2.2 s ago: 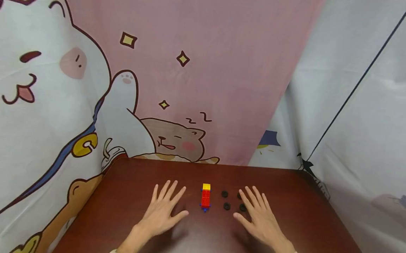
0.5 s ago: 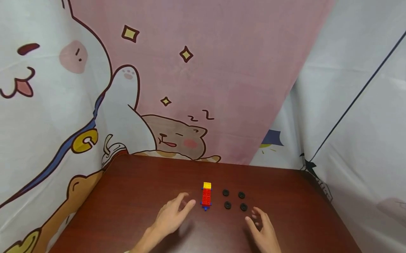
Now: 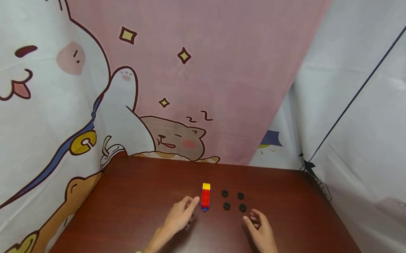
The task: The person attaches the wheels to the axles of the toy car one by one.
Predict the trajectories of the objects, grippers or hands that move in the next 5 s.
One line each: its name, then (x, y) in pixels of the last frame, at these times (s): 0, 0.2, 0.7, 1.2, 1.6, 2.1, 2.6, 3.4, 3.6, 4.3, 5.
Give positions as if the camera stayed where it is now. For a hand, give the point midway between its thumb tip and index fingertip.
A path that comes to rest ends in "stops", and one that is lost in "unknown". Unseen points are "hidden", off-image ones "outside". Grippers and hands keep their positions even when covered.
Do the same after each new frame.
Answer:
red, yellow and blue toy car: (206, 196) (206, 196) (206, 196) (207, 195) (206, 193) (204, 183) (208, 184) stops
black toy wheel: (243, 208) (243, 208) (243, 208) (244, 208) (243, 208) (231, 204) (217, 193) (213, 194) stops
left hand: (201, 202) (204, 204) (210, 199) (212, 200) (210, 200) (211, 190) stops
right hand: (254, 213) (252, 213) (250, 208) (247, 209) (248, 207) (234, 205) (221, 194) (217, 195) (217, 195) (216, 195) (214, 197)

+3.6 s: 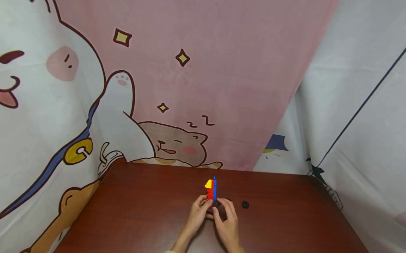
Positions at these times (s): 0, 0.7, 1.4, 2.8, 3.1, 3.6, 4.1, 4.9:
right hand: (220, 204) (219, 205) (217, 207) (224, 201) (223, 201) (222, 202) (221, 203) (231, 209)

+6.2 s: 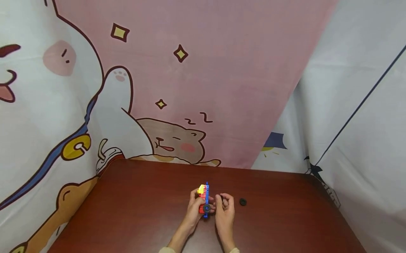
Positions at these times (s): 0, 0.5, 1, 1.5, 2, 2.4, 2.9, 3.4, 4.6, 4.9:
red, yellow and blue toy car: (204, 199) (206, 195) (208, 189) (208, 189) (208, 190) (208, 190) (207, 189) (207, 186) (213, 177) (208, 174)
black toy wheel: (206, 208) (209, 205) (210, 197) (209, 198) (208, 198) (208, 199) (208, 197) hidden hidden hidden
black toy wheel: (221, 201) (215, 192) (214, 180) (212, 179) (212, 179) (212, 179) (210, 180) (213, 179) (220, 170) hidden
left hand: (209, 195) (209, 188) (212, 181) (214, 177) (214, 179) (215, 178) (212, 177) (210, 176) (215, 178) (211, 176)
right hand: (223, 195) (221, 189) (218, 181) (218, 180) (217, 178) (217, 179) (217, 177) (214, 179) (220, 179) (216, 181)

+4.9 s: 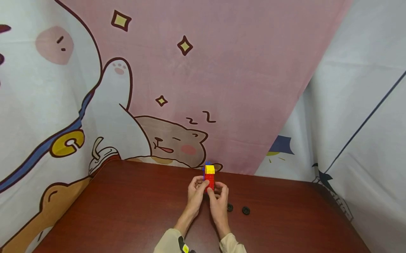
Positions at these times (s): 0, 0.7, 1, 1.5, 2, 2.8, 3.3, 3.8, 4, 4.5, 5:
black toy wheel: hidden hidden hidden (200, 172) hidden hidden hidden hidden hidden (211, 173) (208, 172)
black toy wheel: (230, 208) (230, 208) (230, 208) (229, 208) (229, 207) (225, 200) (215, 190) (211, 188) (212, 188) (219, 188) (208, 191)
right hand: (217, 186) (217, 188) (218, 188) (227, 194) (232, 205) (227, 198) (218, 190) (214, 189) (216, 188) (221, 188) (213, 190)

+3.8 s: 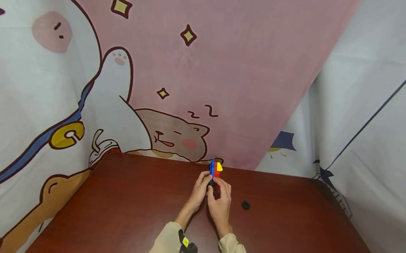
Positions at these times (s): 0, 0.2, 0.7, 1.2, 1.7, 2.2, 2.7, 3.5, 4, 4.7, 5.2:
red, yellow and blue toy car: (216, 174) (217, 174) (218, 175) (215, 174) (211, 174) (211, 172) (212, 173) (216, 177) (215, 177) (218, 180) (217, 183)
left hand: (216, 175) (218, 176) (219, 179) (216, 177) (214, 175) (213, 174) (214, 177) (218, 180) (218, 179) (219, 183) (217, 177)
right hand: (216, 184) (217, 183) (222, 183) (214, 186) (211, 187) (214, 182) (214, 182) (222, 181) (222, 180) (227, 181) (226, 182)

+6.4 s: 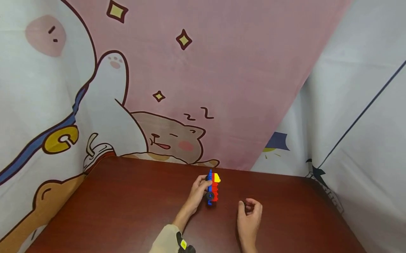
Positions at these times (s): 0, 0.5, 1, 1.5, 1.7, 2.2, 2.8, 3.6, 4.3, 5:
red, yellow and blue toy car: (213, 188) (213, 188) (213, 186) (212, 186) (209, 186) (211, 188) (212, 188) (210, 189) (205, 185) (209, 183)
black toy wheel: (244, 206) (243, 205) (237, 200) (220, 184) (215, 180) (213, 179) (212, 179) (213, 178) (201, 175) (204, 175)
left hand: (216, 181) (216, 180) (215, 180) (215, 179) (215, 179) (214, 179) (214, 178) (216, 179) (209, 176) (203, 172)
right hand: (247, 202) (246, 203) (241, 199) (224, 184) (219, 180) (216, 178) (215, 179) (220, 177) (222, 178) (218, 181)

